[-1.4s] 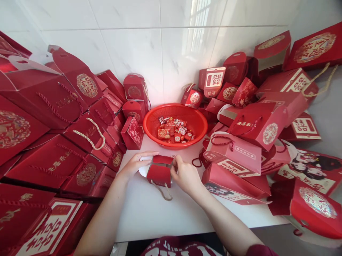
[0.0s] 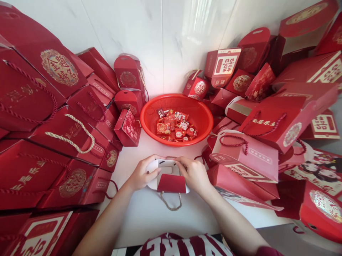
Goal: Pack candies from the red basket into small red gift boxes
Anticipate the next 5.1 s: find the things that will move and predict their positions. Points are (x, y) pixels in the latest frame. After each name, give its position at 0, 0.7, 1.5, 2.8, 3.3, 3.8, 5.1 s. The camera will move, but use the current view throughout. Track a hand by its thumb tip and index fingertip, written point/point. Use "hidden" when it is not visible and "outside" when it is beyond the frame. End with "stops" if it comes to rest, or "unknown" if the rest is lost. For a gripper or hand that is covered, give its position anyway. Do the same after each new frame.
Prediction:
small red gift box with cream rope handle: (169, 177) (163, 170) (160, 170) (163, 168) (165, 167) (164, 168) (166, 174)
red and gold wrapped candy: hidden hidden hidden hidden hidden (160, 128) (161, 176)
left hand: (162, 168)/(165, 160) (155, 161)/(159, 153) (165, 183)/(159, 153) (166, 184)/(159, 151) (166, 184)/(160, 152) (166, 183)/(160, 152) (167, 189)/(161, 153)
right hand: (178, 162)/(172, 161) (164, 188)/(167, 185) (161, 186)/(164, 179) (160, 133)/(162, 131) (153, 136)/(156, 137) (154, 128)/(157, 129) (167, 186)/(169, 159)

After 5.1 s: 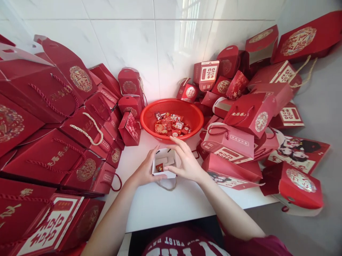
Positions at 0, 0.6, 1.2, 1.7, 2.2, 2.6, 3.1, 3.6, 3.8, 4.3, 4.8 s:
red candy packet with round white emblem: hidden hidden hidden (173, 128) (174, 134) (161, 158) (170, 169) stops
left hand: (166, 177)/(159, 146) (151, 161)/(158, 144) (178, 132)/(180, 128) (178, 129)/(173, 130) (180, 133)/(166, 139) (162, 157)/(155, 161) (170, 154)/(173, 157) (166, 118)/(167, 119) (171, 122)/(171, 123) (175, 136)/(182, 130) (172, 136)/(174, 135)
right hand: (165, 169)/(166, 148) (167, 179)/(172, 144) (167, 180)/(170, 144) stops

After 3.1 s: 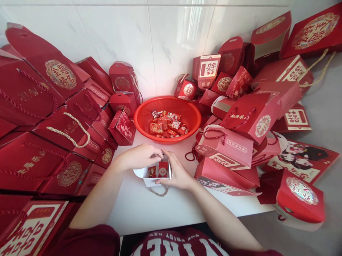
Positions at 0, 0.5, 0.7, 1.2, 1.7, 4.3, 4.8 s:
left hand: (161, 159)/(165, 161) (159, 119)/(161, 119) (166, 122)/(166, 123) (170, 137)/(178, 130) (167, 137)/(170, 135) (157, 194)/(150, 160) (157, 194)/(150, 160)

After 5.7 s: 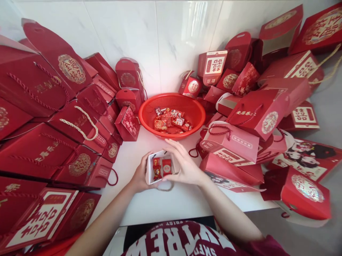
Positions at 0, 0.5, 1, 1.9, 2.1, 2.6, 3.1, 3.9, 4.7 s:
small red gift box with cream rope handle: (161, 168) (162, 162) (158, 161) (159, 162) (159, 169) (161, 170) (155, 167) (130, 150) (124, 145)
left hand: (162, 184)/(152, 152) (160, 180)/(151, 148) (133, 145)/(137, 142) (134, 156)/(146, 147) (138, 159)/(150, 155) (154, 167)/(158, 161) (151, 158)/(150, 154) (137, 150)/(133, 138) (132, 143)/(124, 133)
right hand: (164, 182)/(164, 149) (164, 180)/(169, 146) (165, 176)/(175, 141) (168, 172)/(164, 159) (169, 172)/(166, 159) (168, 170)/(163, 158) (165, 169)/(160, 159) (162, 175)/(156, 171) (162, 174)/(156, 173)

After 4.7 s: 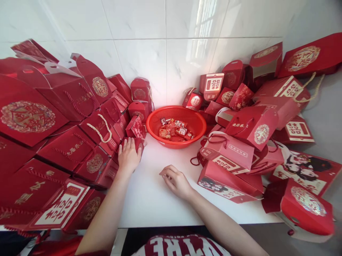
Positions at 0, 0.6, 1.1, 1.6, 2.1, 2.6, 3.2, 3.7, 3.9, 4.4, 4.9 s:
pink double-happiness gift box: (228, 153) (228, 153) (197, 145) (163, 153) (164, 167) (169, 172) (169, 177) (165, 176) (163, 174) (164, 172) (165, 177)
left hand: (139, 148)/(133, 139) (196, 150)/(199, 141) (186, 133)/(190, 133) (153, 156)/(154, 154) (152, 156)/(153, 151) (161, 177)/(165, 176) (156, 185)/(160, 177) (156, 174)/(145, 179) (153, 174)/(144, 180) (154, 174)/(146, 180) (159, 185)/(163, 166)
right hand: (165, 177)/(160, 176) (165, 176)/(160, 176) (165, 178)/(160, 177) (162, 195)/(171, 191) (168, 172)/(166, 171) (181, 167)/(177, 160) (183, 180)/(179, 178) (181, 180)/(180, 179) (179, 180)/(177, 176) (174, 180)/(168, 168) (167, 196)/(168, 159)

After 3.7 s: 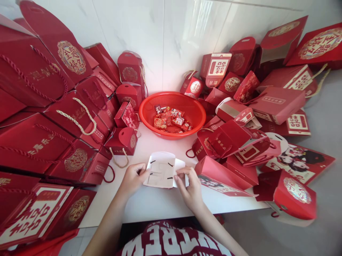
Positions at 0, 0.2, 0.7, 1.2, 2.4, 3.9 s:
pink double-happiness gift box: (161, 171) (159, 168) (160, 167) (161, 173) (163, 167) (163, 163)
left hand: (151, 169)/(138, 175) (148, 169)/(138, 176) (149, 169)/(140, 176) (155, 184)/(160, 162) (163, 187)/(157, 151) (163, 179)/(159, 152)
right hand: (179, 176)/(178, 174) (177, 175)/(175, 171) (172, 176)/(165, 164) (165, 195)/(165, 155) (165, 191)/(179, 146) (163, 179)/(174, 146)

